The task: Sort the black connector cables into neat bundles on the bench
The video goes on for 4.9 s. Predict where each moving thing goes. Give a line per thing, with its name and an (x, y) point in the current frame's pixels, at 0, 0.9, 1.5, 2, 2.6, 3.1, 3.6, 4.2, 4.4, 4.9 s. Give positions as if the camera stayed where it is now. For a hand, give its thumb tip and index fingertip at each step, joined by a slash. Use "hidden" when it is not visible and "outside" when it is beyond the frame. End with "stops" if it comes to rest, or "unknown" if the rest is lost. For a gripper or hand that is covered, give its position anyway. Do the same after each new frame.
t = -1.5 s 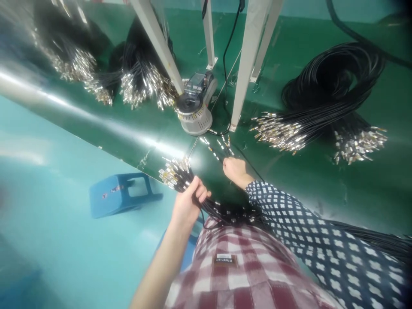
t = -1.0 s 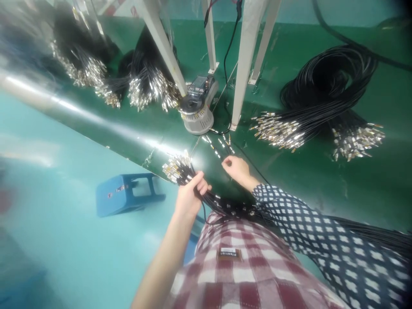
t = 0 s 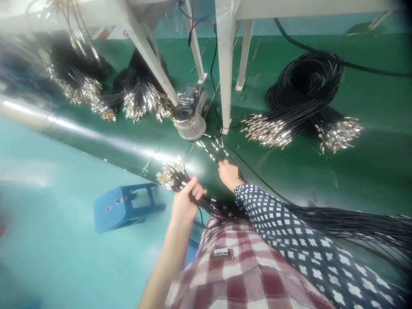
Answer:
bundle of black connector cables: (227, 210) (228, 209) (226, 209) (221, 201) (223, 196) (227, 204) (225, 213) (222, 219) (225, 219) (229, 205)
black connector cable: (220, 168) (225, 189) (214, 189) hidden hidden hidden hidden hidden hidden hidden
black connector cable: hidden (222, 169) (222, 169) (222, 169) (212, 162) (209, 166) (228, 202) (227, 211) hidden hidden
left hand: (199, 178)/(195, 182) (214, 175)/(209, 173) (206, 175)/(200, 180) (205, 170)/(203, 170) (196, 170)/(197, 175) (198, 175)/(195, 179) (201, 175)/(202, 177) (206, 182)/(203, 186) (207, 183)/(203, 187) (194, 177)/(195, 182)
right hand: (217, 171)/(220, 167) (223, 189)/(224, 191) (217, 188)/(219, 196) (220, 189)/(222, 199) (213, 164)/(214, 164) (211, 174)/(210, 176) (233, 210)/(231, 212) (232, 213)/(227, 213) (221, 205)/(220, 204) (224, 181)/(225, 181)

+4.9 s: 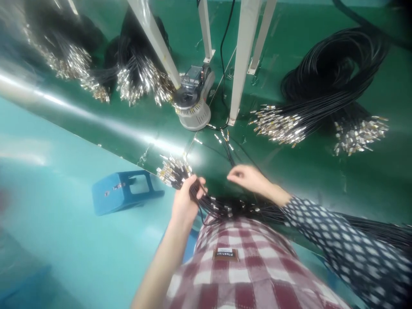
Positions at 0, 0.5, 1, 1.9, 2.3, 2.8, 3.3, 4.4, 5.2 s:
bundle of black connector cables: (235, 209) (231, 206) (231, 221) (225, 213) (234, 204) (234, 208) (237, 220) (242, 197) (235, 204)
black connector cable: (225, 159) (228, 167) (234, 197) (233, 207) hidden hidden hidden hidden hidden
black connector cable: hidden (236, 172) (236, 172) (236, 172) (226, 151) (231, 178) (230, 185) hidden hidden
black connector cable: hidden hidden hidden hidden hidden hidden (239, 171) (232, 156) (240, 190)
left hand: (198, 176)/(198, 180) (196, 169)/(198, 177) (221, 181)/(217, 182) (206, 174)/(203, 178) (200, 167)/(200, 170) (211, 170)/(210, 166) (220, 178)/(217, 176) (206, 162)/(208, 168) (217, 164)/(215, 163)
right hand: (228, 179)/(229, 179) (224, 168)/(227, 172) (233, 202)/(237, 203) (230, 213)/(236, 218) (221, 153)/(222, 151) (228, 178)/(232, 183) (223, 189)/(229, 198) (229, 161)/(232, 161) (243, 193)/(243, 202)

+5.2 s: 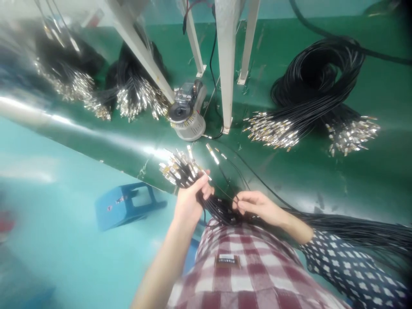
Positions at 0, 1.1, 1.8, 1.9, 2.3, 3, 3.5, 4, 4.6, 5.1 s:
bundle of black connector cables: (229, 215) (244, 220) (241, 217) (237, 219) (236, 222) (234, 224) (226, 216) (236, 206) (231, 219) (230, 222)
black connector cable: (229, 182) (240, 195) (243, 198) (241, 197) (240, 208) (240, 214) hidden hidden hidden hidden
black connector cable: (241, 174) (241, 174) (241, 174) (241, 174) (241, 174) (241, 174) (241, 174) (225, 169) (233, 192) (236, 205)
left hand: (209, 175)/(208, 175) (222, 183)/(216, 180) (223, 175)/(217, 177) (220, 176)/(214, 179) (217, 180)/(214, 177) (218, 182)/(216, 181) (208, 178)/(209, 178) (203, 174)/(203, 176) (209, 185)/(207, 183) (210, 187)/(209, 185)
right hand: (236, 203)/(238, 212) (239, 202)/(234, 207) (241, 203)/(246, 218) (241, 204)/(246, 219) (241, 211)/(244, 223) (236, 213)/(237, 217) (228, 214)/(233, 221) (223, 168)/(224, 172) (232, 197)/(230, 201) (235, 211)/(238, 222)

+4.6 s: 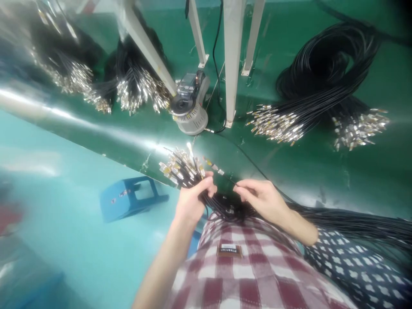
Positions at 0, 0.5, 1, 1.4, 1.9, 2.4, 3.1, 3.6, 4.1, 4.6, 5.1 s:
bundle of black connector cables: (235, 210) (234, 213) (236, 214) (237, 217) (236, 220) (238, 222) (238, 226) (240, 230) (242, 235) (242, 239) (229, 225)
black connector cable: (236, 185) (239, 198) (246, 196) (251, 208) (238, 202) (242, 200) (243, 205) (243, 208) (252, 216) (252, 220) (222, 191)
left hand: (214, 177)/(211, 175) (214, 179)/(213, 177) (208, 180)/(206, 178) (213, 184)/(212, 182) (215, 189)/(215, 186) (220, 191)/(216, 197) (227, 201)/(222, 197) (232, 207)/(228, 201) (236, 215)/(235, 210) (240, 217)/(234, 211) (224, 191)/(220, 186)
right hand: (235, 189)/(234, 194) (239, 203)/(242, 214) (248, 200)/(250, 204) (253, 212)/(254, 211) (233, 205)/(233, 209) (239, 200)/(236, 201) (234, 210)/(232, 204) (240, 211)/(239, 211) (249, 220)/(253, 232) (249, 223)/(255, 234) (223, 194)/(223, 209)

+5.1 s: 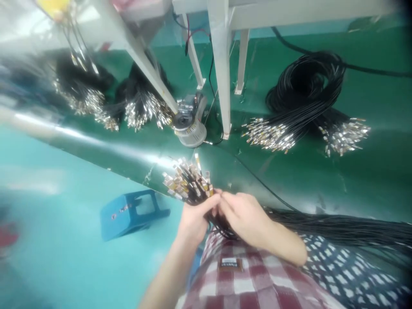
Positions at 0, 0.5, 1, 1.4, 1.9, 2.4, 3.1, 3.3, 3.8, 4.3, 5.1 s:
bundle of black connector cables: (227, 228) (240, 210) (234, 210) (240, 233) (239, 246) (240, 232) (275, 244) (277, 234) outside hidden hidden
black connector cable: (259, 180) (239, 161) (247, 193) (267, 248) (238, 230) (250, 235) hidden hidden hidden hidden hidden
left hand: (220, 197)/(217, 193) (197, 184)/(197, 187) (207, 186)/(205, 181) (227, 204)/(222, 206) (233, 211)/(227, 222) (212, 196)/(209, 198) (219, 213)/(214, 223) unknown
right hand: (220, 200)/(222, 215) (234, 169)/(236, 172) (248, 195)/(252, 202) (268, 240)/(273, 244) (235, 218)/(232, 230) (257, 234)/(260, 244) (280, 238)/(274, 230) (301, 254)/(292, 223) outside outside unknown

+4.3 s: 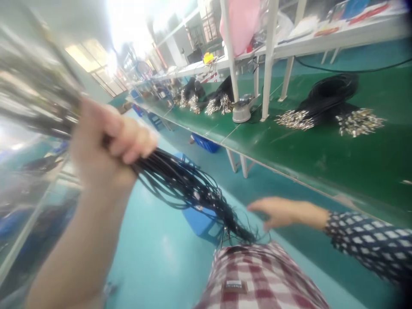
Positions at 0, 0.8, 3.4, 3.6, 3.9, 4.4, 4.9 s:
bundle of black connector cables: (196, 187) (167, 189) (309, 206) (273, 206) (281, 190) (287, 198) (267, 170)
right hand: (253, 214)/(244, 202) (95, 72)/(167, 110) unknown

